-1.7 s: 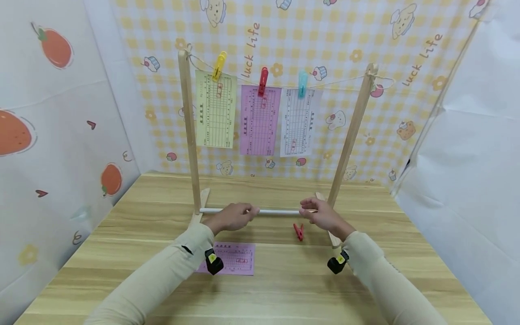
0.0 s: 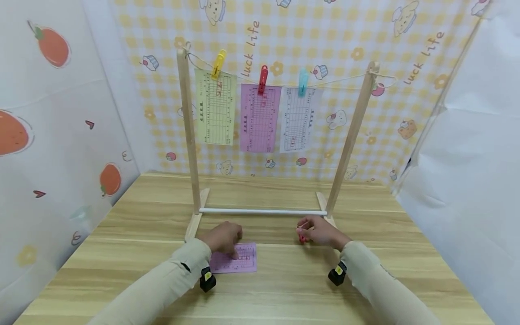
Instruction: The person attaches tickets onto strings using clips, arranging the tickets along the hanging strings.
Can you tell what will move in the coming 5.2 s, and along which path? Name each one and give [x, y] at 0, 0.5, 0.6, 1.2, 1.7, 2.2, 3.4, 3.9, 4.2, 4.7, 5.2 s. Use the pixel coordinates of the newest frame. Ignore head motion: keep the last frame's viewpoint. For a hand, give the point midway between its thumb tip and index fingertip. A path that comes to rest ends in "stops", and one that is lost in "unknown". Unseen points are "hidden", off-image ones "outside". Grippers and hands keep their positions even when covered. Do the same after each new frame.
pink paper ticket: [226, 258] [231, 264] [232, 264] [231, 263] [235, 256] [243, 250] [260, 225] [266, 218] [270, 214] [277, 208] [282, 204]
red plastic clip: [301, 237] [305, 244] [305, 243] [308, 242] [308, 241] [309, 242] [311, 240] [313, 237] [314, 234] [316, 231] [316, 229]
left hand: [236, 252] [236, 252] [238, 253] [237, 257] [242, 247] [247, 240] [263, 219] [268, 211] [271, 207] [279, 203] [283, 198]
right hand: [295, 231] [298, 235] [298, 235] [299, 240] [300, 240] [301, 240] [303, 239] [306, 234] [307, 231] [309, 229] [309, 227]

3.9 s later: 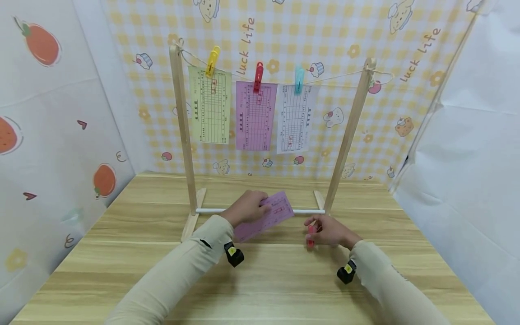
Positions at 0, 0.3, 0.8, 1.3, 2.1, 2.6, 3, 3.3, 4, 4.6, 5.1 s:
pink paper ticket: [263, 218] [267, 213] [274, 208] [279, 203] [289, 191] [295, 180] [302, 174] [306, 168] [312, 159] [316, 151] [320, 145]
red plastic clip: [310, 237] [312, 233] [313, 230] [314, 228] [316, 223] [317, 218] [319, 211] [322, 206] [325, 195] [327, 185] [332, 174]
left hand: [265, 211] [269, 206] [276, 202] [280, 197] [291, 184] [298, 172] [302, 166] [307, 160] [306, 148] [308, 139] [312, 134]
right hand: [304, 233] [305, 230] [306, 228] [307, 226] [310, 221] [310, 216] [312, 209] [316, 202] [318, 192] [321, 181] [326, 169]

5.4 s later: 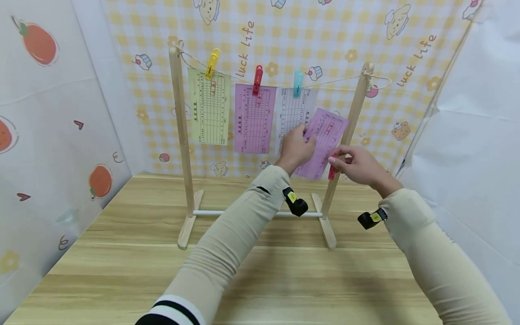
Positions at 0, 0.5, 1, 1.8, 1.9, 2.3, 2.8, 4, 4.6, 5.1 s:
pink paper ticket: [320, 144] [324, 139] [328, 134] [333, 127] [334, 126] [334, 124] [337, 121] stops
red plastic clip: [333, 167] [336, 150] [341, 124] [348, 86] [348, 82] [347, 70] [346, 69] [342, 77] [339, 80] [337, 80]
left hand: [312, 132] [314, 126] [320, 124] [323, 117] [323, 116] [324, 114] [325, 111] [326, 110] [326, 112] [327, 118]
right hand: [327, 161] [333, 140] [342, 113] [359, 79] [360, 74] [360, 56] [354, 53] [347, 65] [336, 66] [337, 61]

